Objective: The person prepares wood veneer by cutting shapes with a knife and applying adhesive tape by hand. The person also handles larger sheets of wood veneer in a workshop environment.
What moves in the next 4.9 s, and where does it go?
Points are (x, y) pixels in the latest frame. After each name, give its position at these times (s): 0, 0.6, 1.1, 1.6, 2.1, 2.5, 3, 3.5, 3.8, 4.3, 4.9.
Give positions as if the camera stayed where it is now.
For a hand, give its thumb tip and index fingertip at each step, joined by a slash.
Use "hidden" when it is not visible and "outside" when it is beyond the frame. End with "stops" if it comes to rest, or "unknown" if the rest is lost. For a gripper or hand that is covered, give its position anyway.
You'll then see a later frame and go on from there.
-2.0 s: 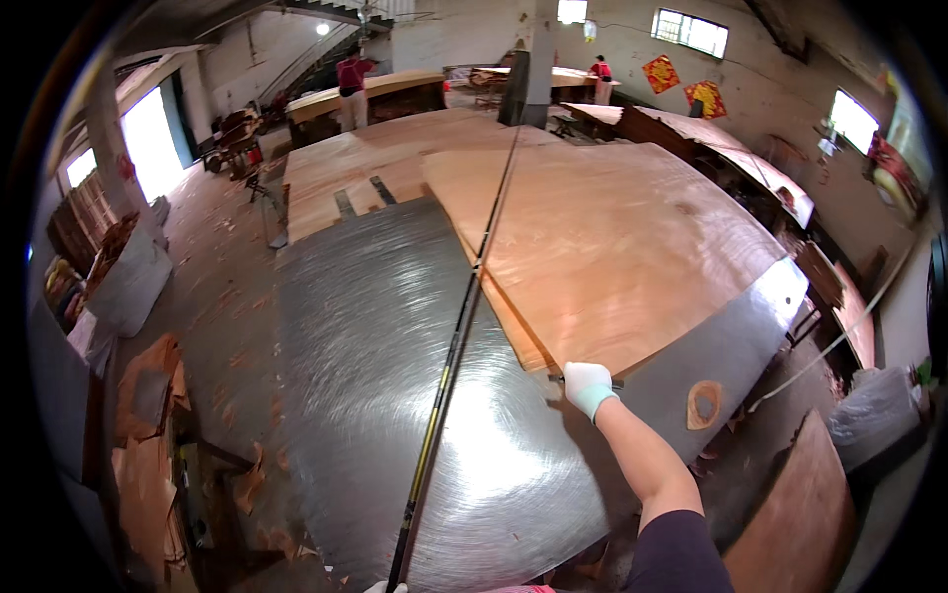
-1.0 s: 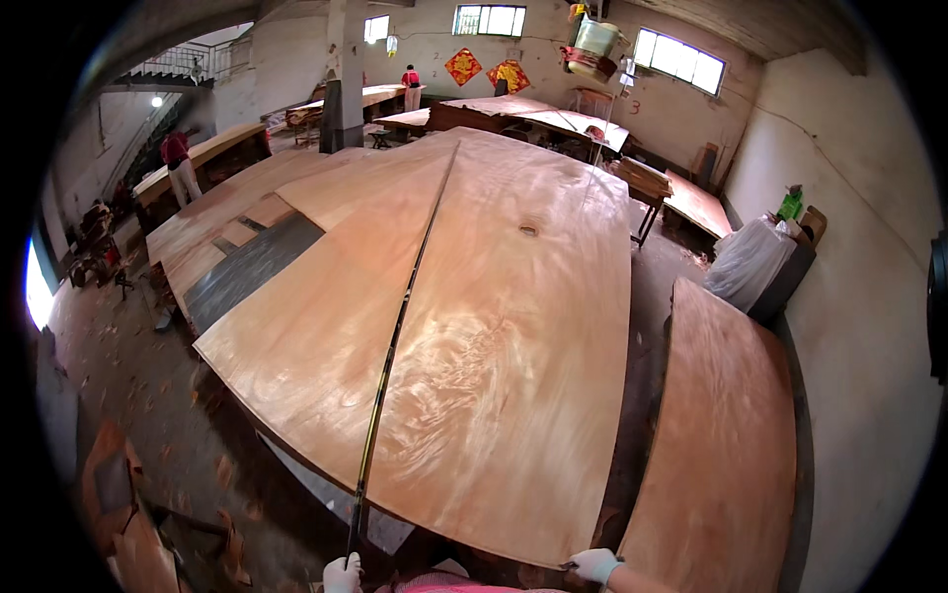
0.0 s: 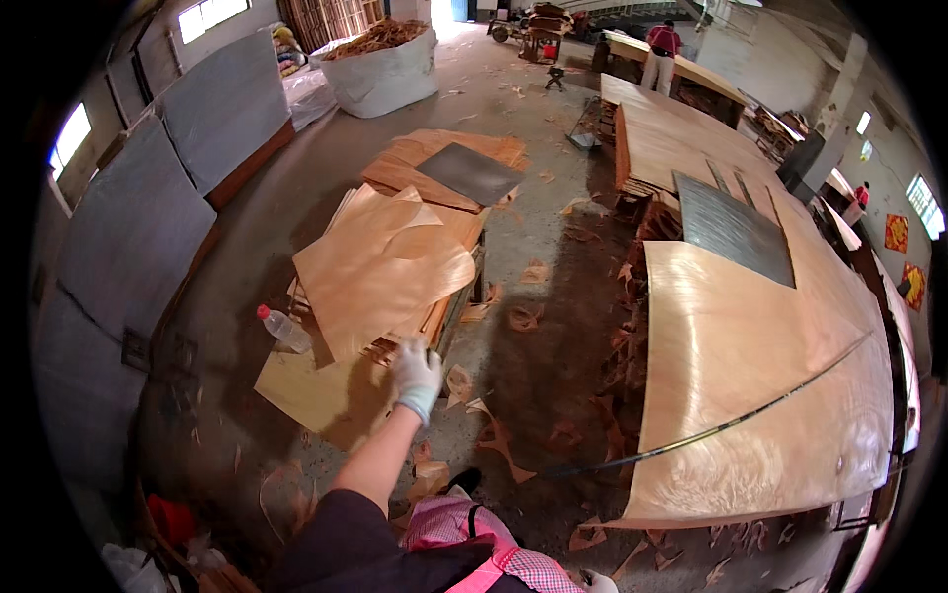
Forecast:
small veneer piece with cut-outs: (378, 267) (381, 243) (578, 91) (854, 302) (859, 368) (833, 428) (831, 426) (829, 439) stops
flat dark knife: hidden hidden (599, 589) outside outside (769, 577) (845, 477) (836, 467) (849, 461) (820, 479) (841, 462)
left hand: (437, 355)/(423, 339) (361, 233)/(362, 240) (619, 65)/(623, 61) (866, 317)/(868, 310) (854, 404)/(859, 399) (821, 463)/(822, 461) (824, 464)/(824, 460) (824, 483)/(820, 479) (818, 478)/(816, 469) (811, 481)/(812, 467) (822, 474)/(815, 467)
right hand: (577, 581)/(580, 573) (570, 568)/(575, 561) outside/(594, 589) outside outside (769, 576)/(765, 577) (846, 476)/(840, 474) (834, 471)/(839, 455) (846, 463)/(853, 446) (824, 485)/(820, 470) (848, 454)/(840, 461)

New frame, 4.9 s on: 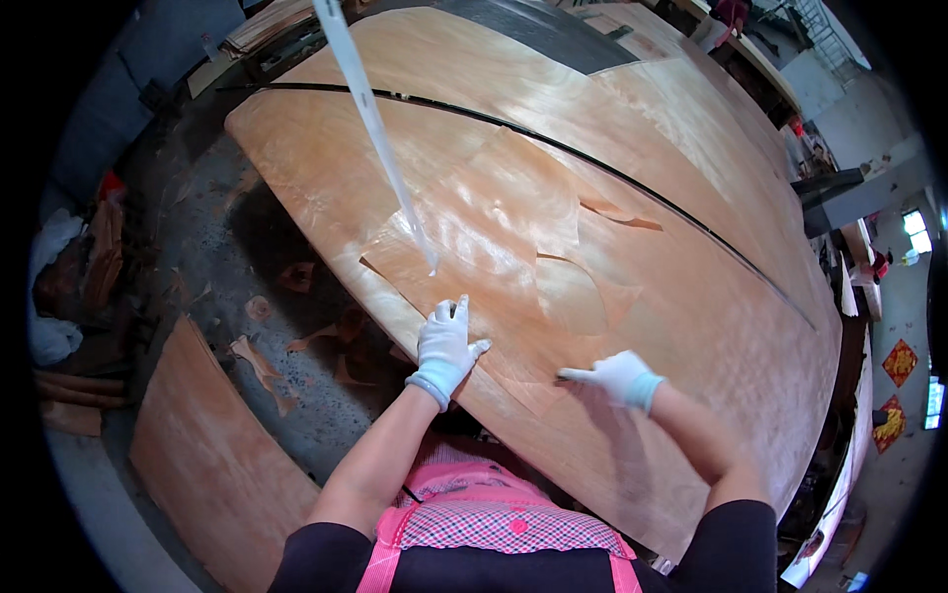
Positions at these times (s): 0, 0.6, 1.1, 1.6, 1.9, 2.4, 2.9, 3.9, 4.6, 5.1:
small veneer piece with cut-outs: (496, 267) (496, 267) (496, 267) (496, 267) (496, 267) (481, 237) (436, 222) (378, 188) (402, 194) (402, 194)
flat dark knife: (567, 380) (479, 324) (552, 335) (589, 388) (524, 355) (527, 363) (526, 364) (476, 227) (499, 400) (525, 349)
long white perforated tape strip: (378, 133) (378, 133) (378, 133) (378, 133) (378, 133) (378, 133) (378, 133) outside (246, 191) (246, 191)
short white tape piece: hidden hidden hidden hidden hidden hidden hidden hidden (463, 385) (451, 332)
left hand: (489, 342)/(461, 295) (487, 345)/(447, 287) (485, 345)/(507, 319) (478, 346)/(504, 315) (480, 342)/(504, 313) (381, 248)/(366, 256) (322, 170)/(321, 168) (324, 249)/(321, 228) (446, 395)/(452, 400) (440, 353)/(446, 358)
right hand: (599, 385)/(564, 374) (518, 314)/(481, 315) (578, 363)/(560, 324) (579, 399)/(605, 366) (532, 357)/(527, 327) (517, 371)/(521, 346) (526, 364)/(518, 344) (409, 227)/(416, 225) (489, 408)/(477, 375) (499, 358)/(499, 344)

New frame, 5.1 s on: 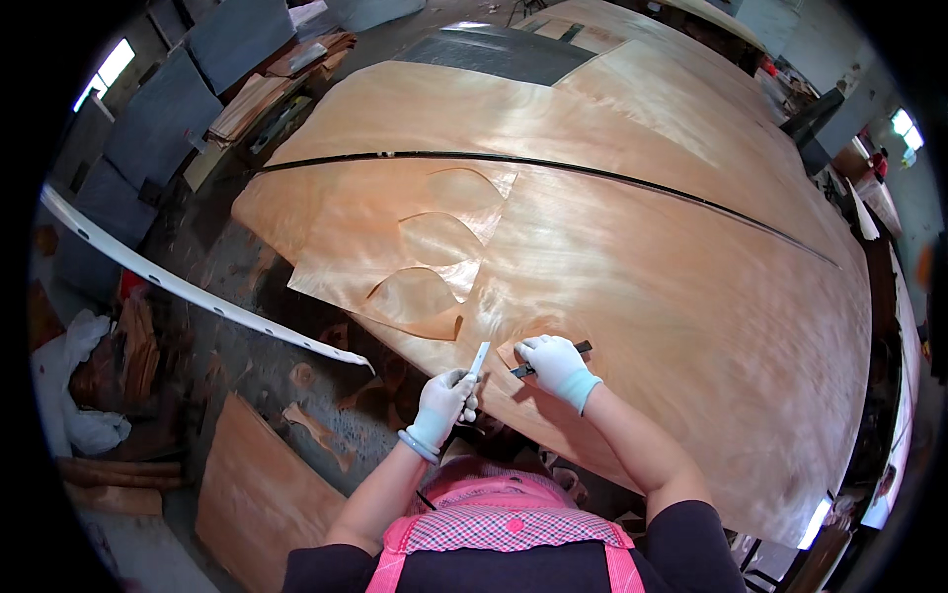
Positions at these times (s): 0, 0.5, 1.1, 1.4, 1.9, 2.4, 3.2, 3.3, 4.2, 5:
small veneer piece with cut-outs: (407, 245) (407, 245) (407, 245) (407, 245) (407, 245) (407, 245) (407, 245) (407, 245) (371, 256) (225, 273)
flat dark knife: (551, 359) (555, 362) (553, 369) (617, 353) (626, 405) (616, 406) (589, 395) (581, 409) (394, 353) (280, 201)
short white tape piece: (480, 357) (503, 354) (505, 352) (507, 349) (507, 349) (507, 349) (507, 349) (507, 349) (507, 349) hidden
short white tape piece: hidden hidden (442, 352) (564, 377) (585, 385) (591, 377) (594, 374) (594, 374) (594, 374) hidden
left hand: (473, 378)/(480, 382) (502, 358)/(506, 367) (444, 366)/(440, 376) (551, 387)/(554, 392) (579, 392)/(581, 402) (558, 352)/(556, 363) (526, 376)/(522, 392) (527, 378)/(524, 397) (382, 407)/(392, 418) (223, 279)/(228, 283)
right hand: (529, 372)/(526, 359) (531, 369)/(516, 345) (530, 380)/(507, 356) (615, 362)/(605, 341) (611, 410)/(588, 379) (596, 407)/(578, 373) (574, 394)/(557, 364) (566, 409)/(547, 382) (394, 355)/(382, 320) (274, 205)/(276, 202)

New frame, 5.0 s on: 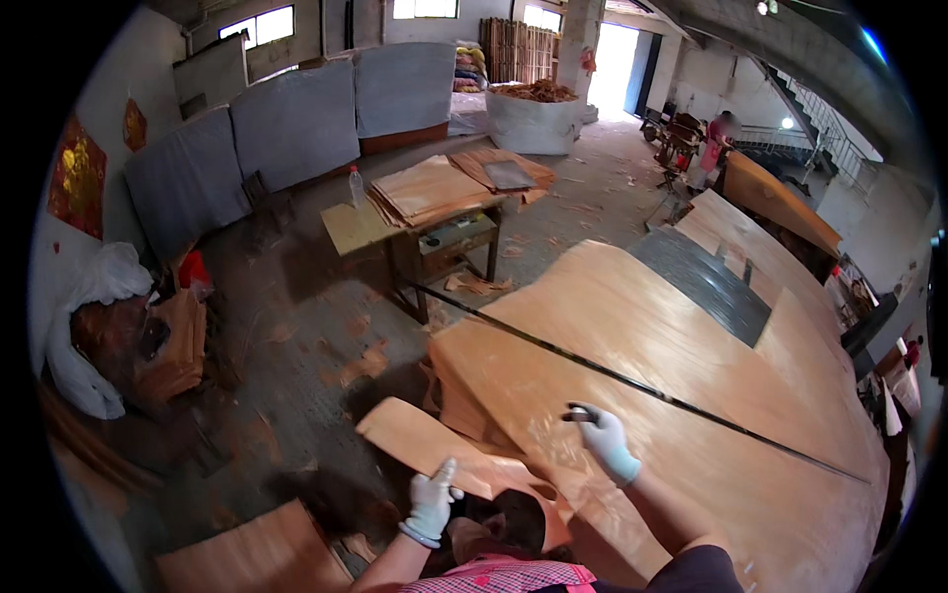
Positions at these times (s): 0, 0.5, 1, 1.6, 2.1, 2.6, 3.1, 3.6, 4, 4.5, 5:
long black and yellow rod: (630, 382) (630, 382) (585, 405) (632, 340) (632, 282) (640, 311) (546, 312) (463, 313) (410, 341) (212, 379) (137, 430)
large veneer sheet with a knot: (652, 423) (652, 423) (652, 423) (652, 423) (652, 423) (670, 471) (640, 513) (629, 504) (615, 523) outside outside
small veneer piece with cut-outs: (459, 460) (291, 296) (359, 167) (431, 179) (454, 167) hidden hidden hidden hidden hidden hidden
flat dark knife: (581, 415) (462, 337) (467, 307) (523, 272) (574, 264) (622, 278) (419, 386) (473, 313) (361, 352) (205, 407) (134, 468)
left hand: (448, 462)/(451, 467) (274, 297)/(278, 302) (361, 167)/(364, 170) (412, 161)/(416, 168) (498, 238)/(509, 238) (502, 269)/(494, 274) (502, 291)/(490, 292) (457, 281)/(454, 286) (414, 312)/(414, 319) (385, 404)/(373, 409) (357, 484)/(345, 503)
right hand: (574, 418)/(567, 408) (455, 342)/(455, 332) (459, 303)/(468, 302) (520, 268)/(530, 269) (565, 254)/(580, 245) (622, 269)/(618, 279) (428, 411)/(435, 403) (477, 306)/(473, 309) (419, 342)/(411, 336) (203, 428)/(208, 404) (137, 483)/(138, 477)

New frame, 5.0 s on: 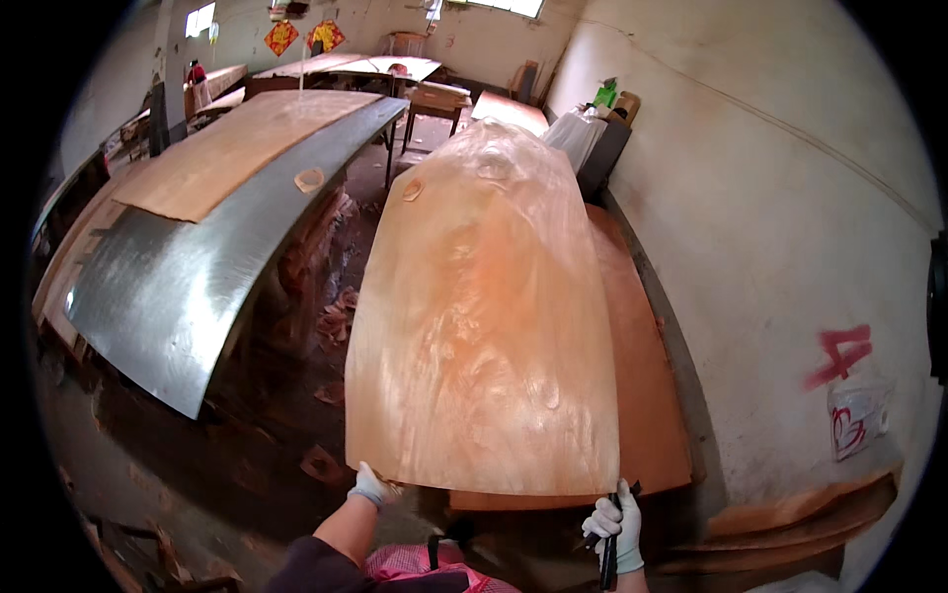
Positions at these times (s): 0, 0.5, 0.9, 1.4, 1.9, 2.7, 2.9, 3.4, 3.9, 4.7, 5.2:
long black and yellow rod: (610, 549) (711, 504) (724, 496) (697, 485) (676, 485) (647, 497) (646, 500) (650, 490) (660, 484) (684, 383) (584, 374)
large veneer sheet with a knot: (486, 319) (540, 335) (563, 347) (562, 347) (554, 366) (546, 414) (544, 418) (545, 417) (542, 383) (559, 371) (554, 343)
flat dark knife: (625, 497) (705, 477) (719, 470) (688, 468) (670, 476) (657, 496) (656, 501) hidden hidden hidden hidden
left hand: (362, 460)/(390, 458) (398, 474)/(404, 470) (442, 489)/(448, 486) (466, 483)/(468, 479) (472, 491)/(472, 490) (472, 513)/(472, 516) (469, 516)/(469, 519) (488, 508)/(478, 512) (546, 502)/(534, 488) (539, 495)/(520, 487) (536, 550)/(517, 556)
right hand: (626, 481)/(615, 480) (704, 462)/(700, 485) (711, 464)/(709, 479) (684, 459)/(680, 465) (666, 465)/(664, 472) (653, 488)/(650, 493) (654, 493)/(651, 498) (658, 494)/(652, 499) (642, 519)/(640, 525) (693, 492)/(694, 496) (606, 505)/(600, 508)

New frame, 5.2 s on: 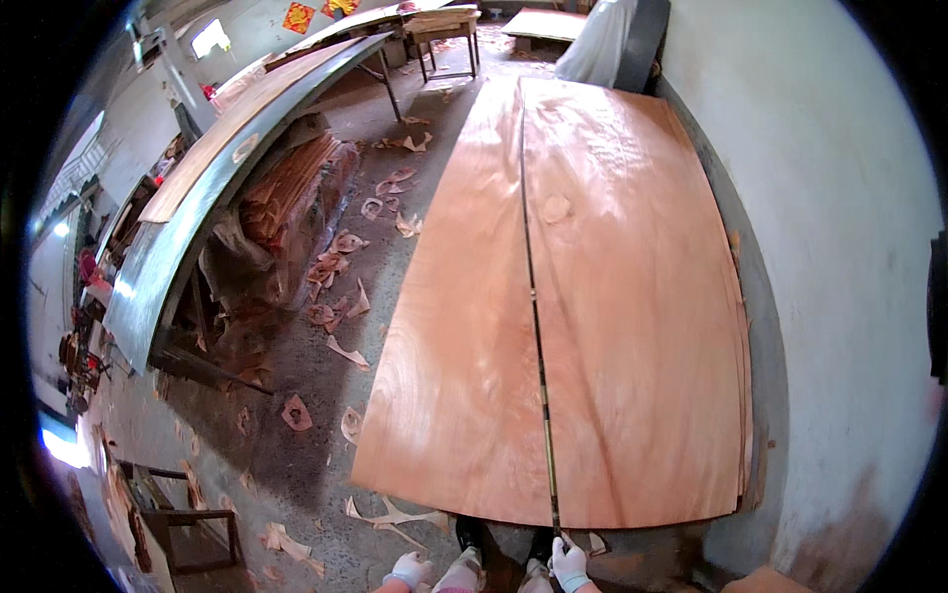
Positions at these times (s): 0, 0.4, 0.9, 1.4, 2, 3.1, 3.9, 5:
long black and yellow rod: (536, 326) (550, 273) (523, 260) (390, 292) (236, 225) (155, 222) (149, 238) (154, 219)
large veneer sheet: (230, 126) (230, 126) (230, 126) (230, 126) (230, 126) (230, 126) (220, 158) (239, 179)
flat dark knife: hidden (558, 503) (559, 521) (396, 484) (241, 406) (176, 227) (169, 209) (233, 228)
left hand: (435, 563)/(423, 559) (401, 557)/(396, 551) (371, 592)/(362, 578) (266, 581)/(267, 567) (217, 485)/(225, 486) (143, 333)/(145, 342) (150, 313)/(154, 320) (149, 321)/(151, 327)
right hand: (556, 537)/(554, 535) (559, 485)/(555, 506) (554, 498)/(549, 515) (403, 501)/(400, 522) (241, 381)/(240, 405) (175, 231)/(177, 235) (169, 209)/(172, 197) (229, 235)/(232, 237)

